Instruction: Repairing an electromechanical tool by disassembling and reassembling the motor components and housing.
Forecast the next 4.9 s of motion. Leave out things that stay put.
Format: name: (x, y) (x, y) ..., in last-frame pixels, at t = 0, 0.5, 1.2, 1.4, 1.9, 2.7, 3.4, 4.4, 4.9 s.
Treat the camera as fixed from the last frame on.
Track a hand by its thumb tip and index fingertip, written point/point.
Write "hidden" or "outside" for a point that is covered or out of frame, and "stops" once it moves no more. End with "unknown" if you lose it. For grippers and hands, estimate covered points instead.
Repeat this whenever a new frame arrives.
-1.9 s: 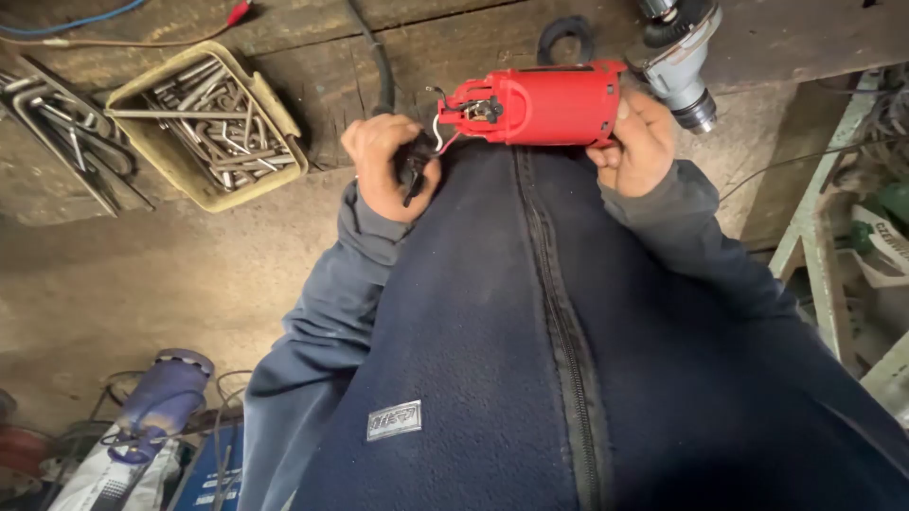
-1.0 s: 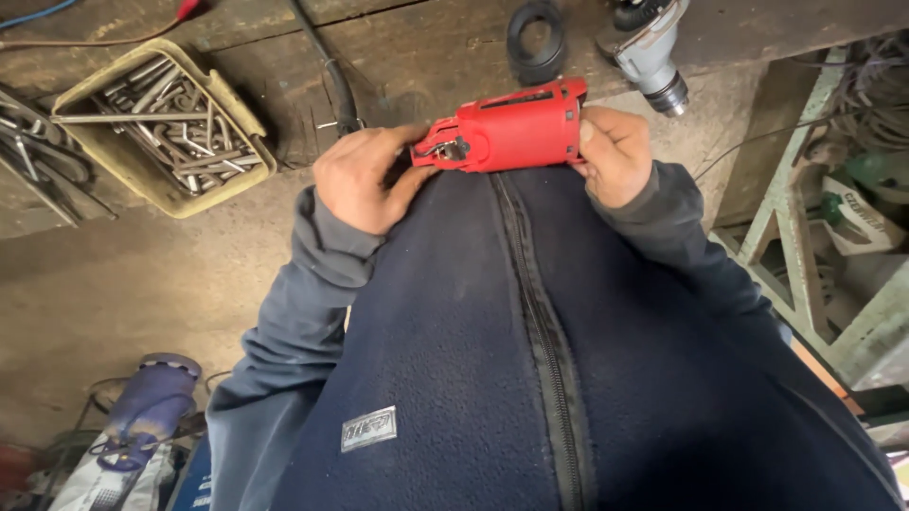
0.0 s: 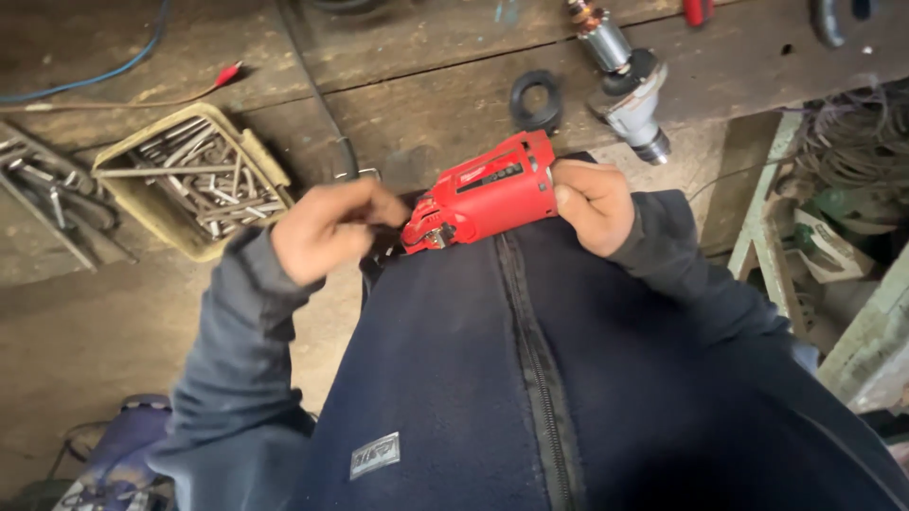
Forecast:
red plastic motor housing: (490, 192) (476, 200) (482, 201) (485, 198) (510, 163) (512, 148) (526, 130) (515, 162) (511, 171)
black switch with attached power cord: (381, 253) hidden hidden hidden (387, 212) (413, 209) (422, 214) (398, 250) hidden
left hand: (389, 248)/(399, 204) (462, 243)/(461, 180) (462, 244)/(448, 179) (456, 232)/(451, 175) (388, 218)/(400, 161) (431, 208)/(432, 183) (429, 180)/(440, 157) (424, 209)/(432, 193) (408, 212)/(413, 182)
right hand: (556, 188)/(548, 197) (546, 205)/(539, 205) (557, 207)/(552, 212) (567, 190)/(560, 213) (592, 154)/(577, 176) (589, 135)/(556, 140) (581, 115)/(550, 115) (595, 146)/(568, 110) (605, 173)/(585, 139)

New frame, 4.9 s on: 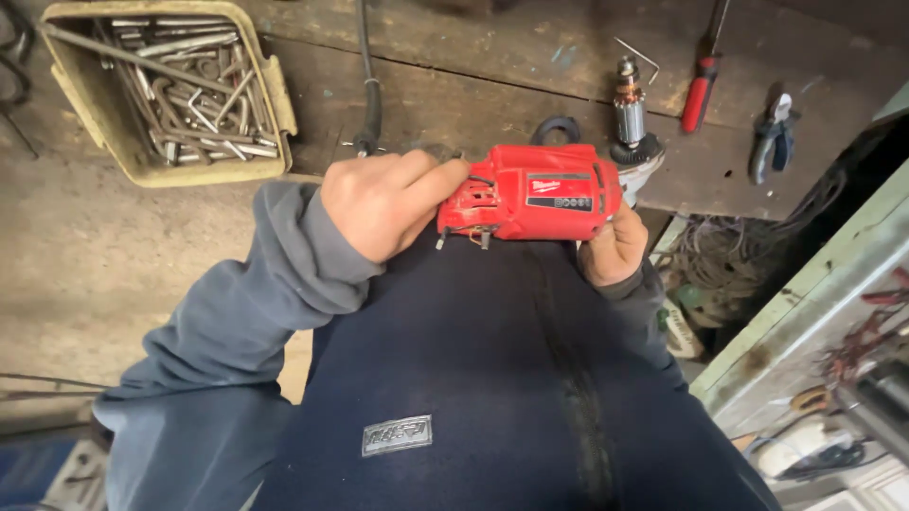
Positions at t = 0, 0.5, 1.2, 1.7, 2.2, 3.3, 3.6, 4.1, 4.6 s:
gray metal stator with copper windings: hidden (590, 207) (578, 210) hidden hidden hidden hidden (558, 190) (562, 189)
black switch with attached power cord: hidden hidden hidden (423, 185) (422, 207) (452, 197) (457, 219) hidden hidden
left hand: (440, 196)/(464, 169) (438, 181)/(468, 156) (443, 172)/(470, 168) (440, 208)/(448, 157) (434, 212)/(448, 165) (459, 210)/(486, 159) (467, 245)/(514, 164) (481, 236)/(500, 194) (481, 240)/(497, 200)
right hand: (601, 223)/(590, 188) (580, 230)/(566, 203) (573, 227)/(555, 215) (594, 212)/(567, 207) (601, 210)/(578, 198) (599, 209)/(577, 201) (589, 204)/(568, 213) (560, 206)/(545, 214) (581, 192)/(562, 201)

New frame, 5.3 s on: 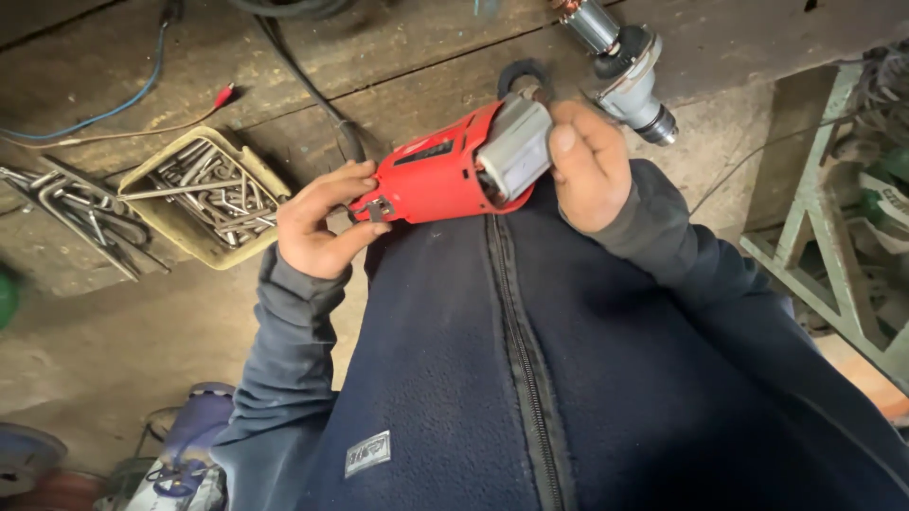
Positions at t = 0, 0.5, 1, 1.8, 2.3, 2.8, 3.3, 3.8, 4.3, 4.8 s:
red plastic motor housing: (438, 173) (425, 202) (443, 203) (426, 210) (416, 202) (417, 186) (417, 186) (429, 205) (411, 217) (388, 225)
gray metal stator with copper windings: (516, 148) (476, 176) (498, 172) (480, 163) (470, 154) (468, 121) (467, 123) (500, 154) (498, 171) (444, 213)
left hand: (381, 228)/(363, 186) (461, 245)/(436, 128) (456, 234)/(437, 135) (447, 249)/(409, 136) (445, 253)/(388, 136) (454, 233)/(388, 120) (453, 232)/(388, 120) (453, 248)/(412, 156) (437, 267)/(401, 185) (414, 284)/(375, 138)
right hand: (563, 128)/(537, 141) (517, 173)/(519, 179) (550, 162)/(516, 161) (525, 139)/(527, 160) (514, 122)/(503, 147) (507, 74)/(498, 111) (505, 75)/(498, 113) (558, 124)/(508, 120) (550, 156)/(527, 169) (480, 216)/(494, 204)

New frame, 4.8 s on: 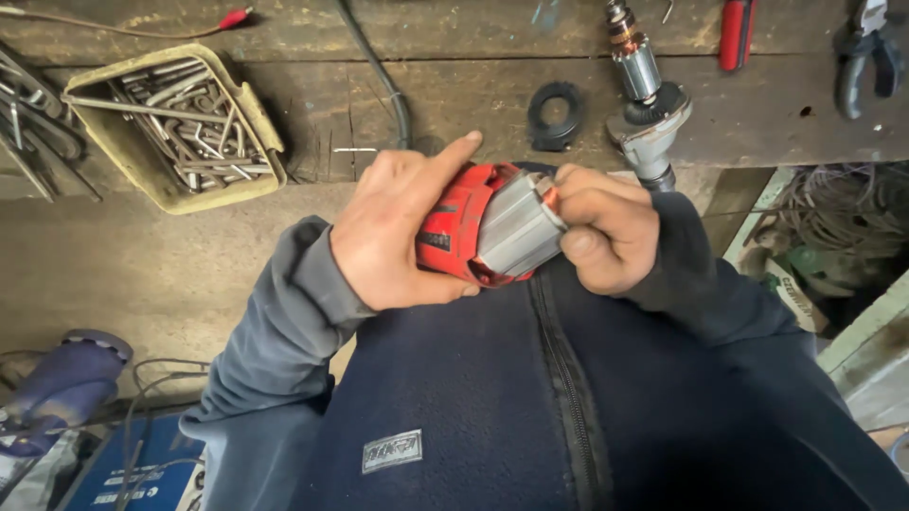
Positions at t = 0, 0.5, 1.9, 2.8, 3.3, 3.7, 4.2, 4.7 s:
red plastic motor housing: (457, 224) (472, 242) (442, 261) (479, 234) (485, 183) (484, 184) (484, 201) (469, 226)
gray metal stator with copper windings: (520, 226) (535, 288) (513, 350) (523, 174) (516, 81) (519, 87) (550, 138) (553, 198)
left hand: (465, 287)/(470, 134) (490, 277)/(467, 189) (466, 264)/(402, 256) (503, 310)/(439, 149) (490, 232)/(459, 105) (484, 232)/(455, 103) (491, 258)/(470, 119) (465, 285)/(478, 155)
right hand: (566, 238)/(566, 227) (557, 310)/(569, 312) (553, 365)/(543, 381) (553, 144)/(547, 125) (529, 30)/(514, 44) (562, 20)/(541, 25) (563, 123)/(560, 101) (653, 132)/(593, 130)

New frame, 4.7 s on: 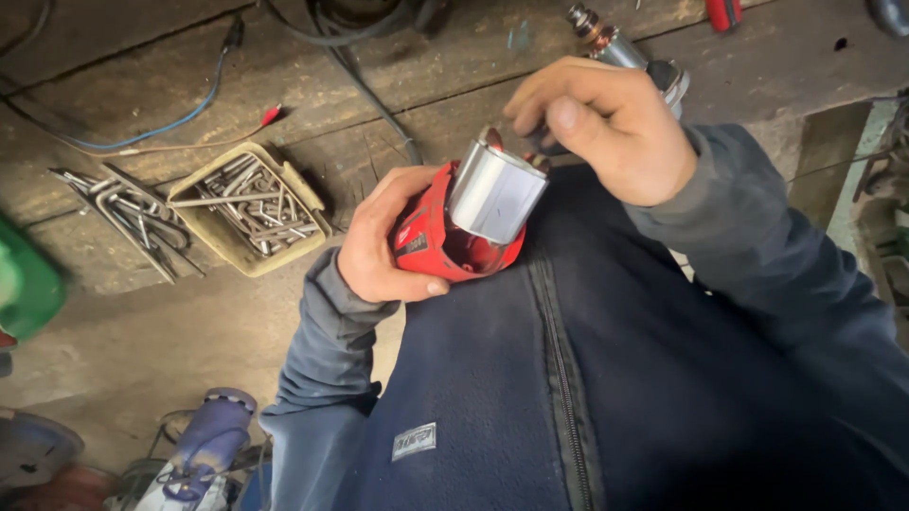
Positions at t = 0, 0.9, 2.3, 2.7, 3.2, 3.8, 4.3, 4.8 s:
red plastic motor housing: (443, 234) (441, 254) (455, 253) (446, 247) (432, 248) (433, 247) (430, 248) (439, 245)
gray metal stator with copper windings: (497, 192) (503, 218) (502, 193) (502, 193) (487, 208) (484, 211) (483, 215) (490, 230)
left hand: (447, 288)/(441, 171) (441, 292)/(448, 215) (448, 282)/(439, 198) (433, 272)/(440, 198) (404, 275)/(434, 203) (401, 274)/(437, 202) (400, 273)/(435, 202) (435, 302)/(435, 200)
right hand: (557, 110)/(526, 124) (518, 217)/(480, 198) (519, 171)/(484, 164) (521, 171)/(485, 173) (504, 186)/(476, 183) (502, 188)/(474, 180) (503, 200)/(479, 180) (514, 236)/(500, 183)

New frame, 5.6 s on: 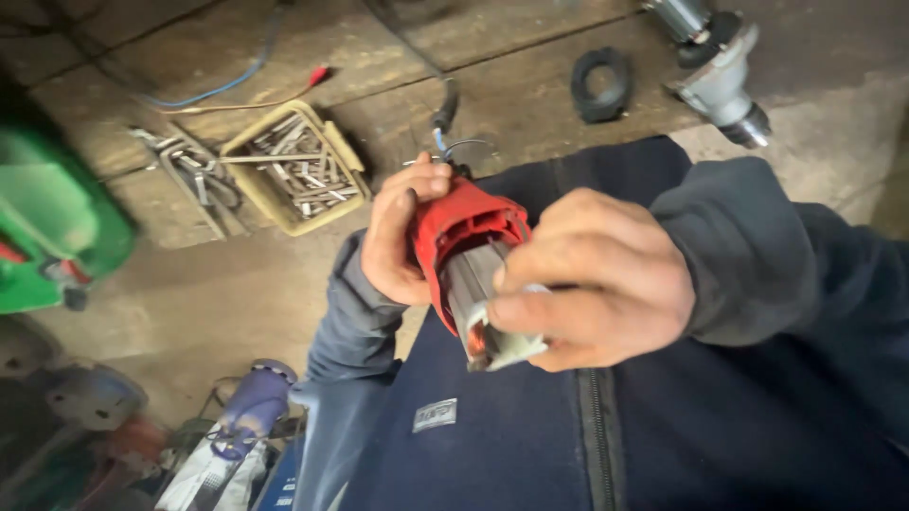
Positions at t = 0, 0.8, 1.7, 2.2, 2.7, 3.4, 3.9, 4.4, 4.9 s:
red plastic motor housing: (462, 234) (448, 267) (455, 244) (460, 244) (463, 262) (469, 253) (505, 263) (518, 254) (458, 172)
gray metal stator with copper windings: (490, 305) (476, 368) (478, 311) (479, 314) (475, 340) (491, 312) (520, 313) (545, 300) (481, 235)
black switch with attached power cord: (449, 166) (409, 161) hidden hidden (402, 188) hidden hidden hidden (434, 97)
left hand: (482, 278)/(411, 189) (481, 283)/(399, 280) (482, 286)/(415, 223) (485, 285)/(408, 226) (494, 280)/(409, 258) (509, 292)/(425, 240) (507, 291)/(463, 251) (510, 285)/(509, 226) (458, 266)/(421, 165)
right hand: (516, 327)/(505, 291) (505, 376)/(503, 425) (508, 346)/(500, 353) (511, 356)/(510, 346) (512, 380)/(517, 376) (531, 360)/(519, 338) (549, 325)/(451, 181) (570, 323)/(461, 190) (514, 241)/(488, 102)

